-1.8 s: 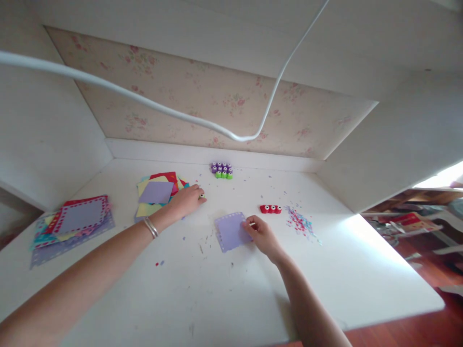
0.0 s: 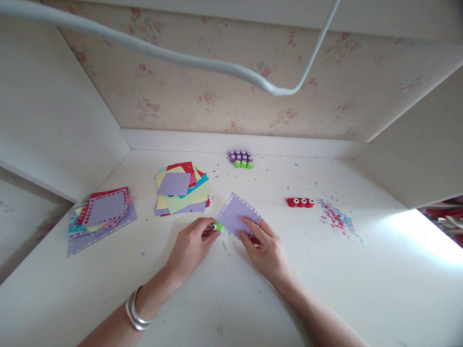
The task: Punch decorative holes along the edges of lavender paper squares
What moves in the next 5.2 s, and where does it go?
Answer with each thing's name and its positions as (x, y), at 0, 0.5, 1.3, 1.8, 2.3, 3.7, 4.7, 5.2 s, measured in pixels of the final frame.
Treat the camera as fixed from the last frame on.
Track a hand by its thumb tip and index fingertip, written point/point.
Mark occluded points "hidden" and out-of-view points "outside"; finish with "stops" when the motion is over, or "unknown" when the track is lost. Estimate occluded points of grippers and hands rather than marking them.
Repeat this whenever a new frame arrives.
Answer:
lavender paper square with punched edges: (239, 216) (239, 215) (239, 217) (239, 218) (238, 218) (237, 220) (235, 238) (235, 238)
right hand: (244, 233)/(240, 220) (244, 233)/(240, 219) (242, 236)/(238, 223) (243, 236)/(239, 223) (242, 235)/(238, 223) (240, 237)/(236, 227) (234, 244)/(228, 229) (235, 245)/(230, 231)

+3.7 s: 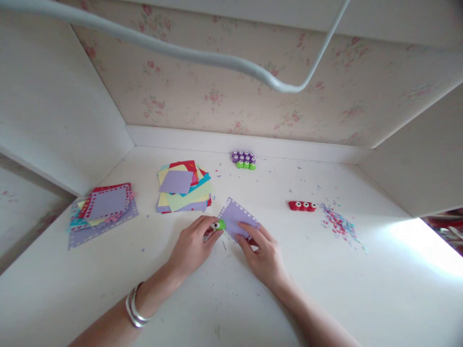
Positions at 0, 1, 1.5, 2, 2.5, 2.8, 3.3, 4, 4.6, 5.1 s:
lavender paper square with punched edges: (239, 221) (236, 238) (236, 238) (236, 238) (236, 238) (236, 238) (236, 238) (236, 238) (236, 238) (244, 236)
small green craft punch: (219, 226) (218, 227) (218, 227) (221, 226) (221, 227) (219, 230) (203, 232) (287, 192) (313, 196) (311, 197)
left hand: (220, 231)/(220, 223) (216, 233)/(219, 223) (216, 232)/(219, 222) (221, 221)/(221, 224) (220, 222)/(217, 226) (223, 224)/(218, 229) (212, 234)/(211, 232) (286, 194)/(292, 191) (308, 195)/(320, 193) (258, 167)/(266, 166)
right hand: (241, 238)/(237, 227) (235, 244)/(229, 230) (236, 246)/(231, 231) (236, 247)/(231, 231) (236, 249)/(231, 233) (236, 250)/(231, 235) (239, 250)/(233, 234) (240, 248)/(236, 234) (241, 245)/(239, 239) (245, 238)/(246, 221)

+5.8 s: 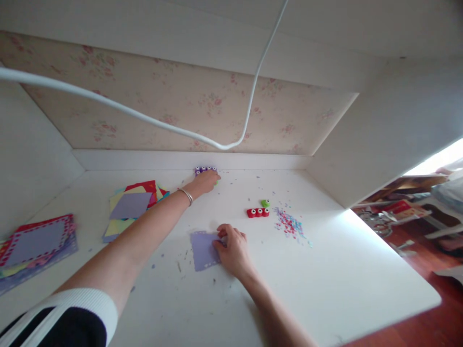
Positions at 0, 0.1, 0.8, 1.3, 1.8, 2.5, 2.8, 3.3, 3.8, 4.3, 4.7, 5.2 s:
lavender paper square with punched edges: (207, 250) (210, 238) (215, 231) (214, 234) (212, 234) (205, 241) stops
small green craft punch: (216, 185) (216, 185) (194, 229) (194, 231) (193, 232) (193, 230) (193, 229) (193, 230) (195, 230) (196, 230) (194, 231) (170, 228)
right hand: (218, 242)/(217, 231) (220, 237)/(219, 229) (222, 227)/(221, 223) (222, 229)/(221, 228) (220, 230)/(219, 227) (207, 245)/(206, 231) (207, 249)/(205, 236) unknown

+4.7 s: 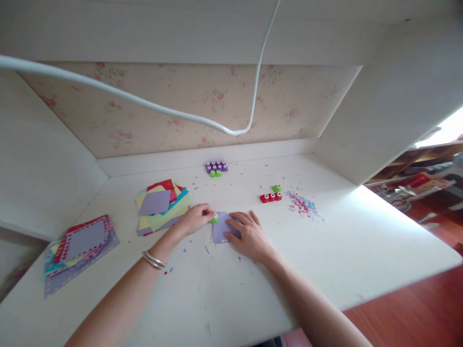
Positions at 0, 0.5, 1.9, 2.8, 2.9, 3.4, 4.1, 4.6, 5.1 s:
lavender paper square with punched edges: (226, 227) (226, 227) (226, 227) (234, 224) (235, 225) (235, 215) (231, 219) stops
small green craft punch: (214, 219) (193, 217) (272, 189) stops
small green craft punch: (218, 173) (218, 173) (218, 173) (218, 186) (218, 187) (210, 217) (212, 221) stops
left hand: (215, 214)/(212, 218) (198, 216)/(199, 217) (254, 178)/(258, 179) (221, 184)/(222, 183) (220, 189)/(221, 187) (209, 220)/(210, 212) (211, 225)/(213, 217) stops
right hand: (227, 233)/(225, 222) (228, 233)/(225, 222) (228, 230)/(227, 221) (243, 219)/(242, 212) (245, 218)/(243, 209) (242, 209)/(246, 200) (236, 212)/(240, 204) stops

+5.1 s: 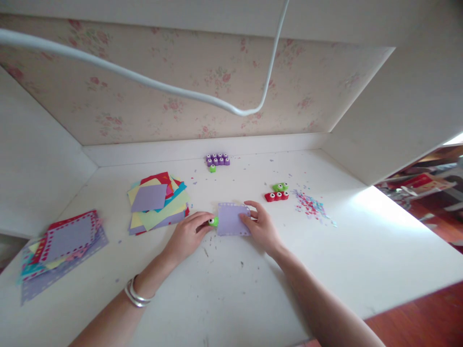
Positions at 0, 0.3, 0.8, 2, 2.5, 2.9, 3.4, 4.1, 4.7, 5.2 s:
lavender paper square with punched edges: (234, 220) (233, 220) (234, 221) (236, 220) (236, 224) (235, 225) (231, 228) stops
left hand: (212, 226)/(215, 218) (212, 226)/(214, 217) (211, 226)/(214, 217) (211, 227)/(218, 221) (211, 227)/(217, 219) (212, 227)/(217, 218) (215, 231)/(216, 218) (214, 229)/(216, 219) (221, 220)/(219, 224) (221, 223)/(215, 224)
right hand: (241, 214)/(244, 204) (240, 216)/(242, 206) (240, 216)/(242, 207) (240, 215)/(240, 208) (238, 219)/(238, 211) (237, 220)/(236, 214) (235, 228)/(236, 207) (231, 237)/(228, 224) stops

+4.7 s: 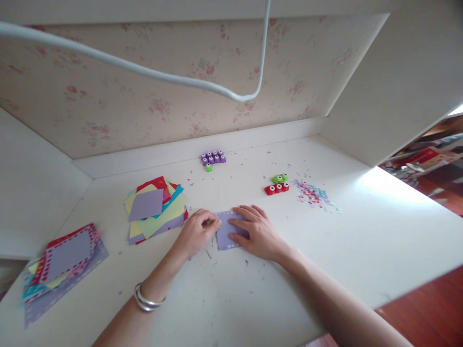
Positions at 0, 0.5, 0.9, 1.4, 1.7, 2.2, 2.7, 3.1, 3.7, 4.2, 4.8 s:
lavender paper square with punched edges: (231, 229) (231, 229) (231, 229) (231, 229) (231, 229) (231, 229) (234, 227) (234, 227) (244, 220) (235, 229) (235, 230)
small green craft punch: (213, 224) (217, 227) (215, 226) (200, 222) (238, 190) (270, 182) stops
small green craft punch: (208, 168) (208, 168) (208, 168) (208, 168) (208, 168) (208, 168) (208, 170) (208, 172) (207, 207) (211, 235) (213, 237)
left hand: (220, 221)/(219, 225) (221, 224)/(215, 225) (219, 222)/(219, 224) (204, 226)/(206, 218) (239, 192)/(243, 187) (269, 181)/(276, 179) (231, 167)/(237, 167) (203, 173)/(212, 170) (210, 211)/(208, 205) (208, 242)/(210, 231) (211, 244)/(214, 234)
right hand: (232, 237)/(228, 223) (233, 238)/(229, 225) (234, 238)/(230, 224) (234, 237)/(230, 223) (233, 238)/(229, 223) (233, 236)/(231, 221) (238, 220)/(239, 204) (242, 221)/(241, 211) (254, 207)/(248, 208) (235, 228)/(237, 215) (236, 228)/(235, 217)

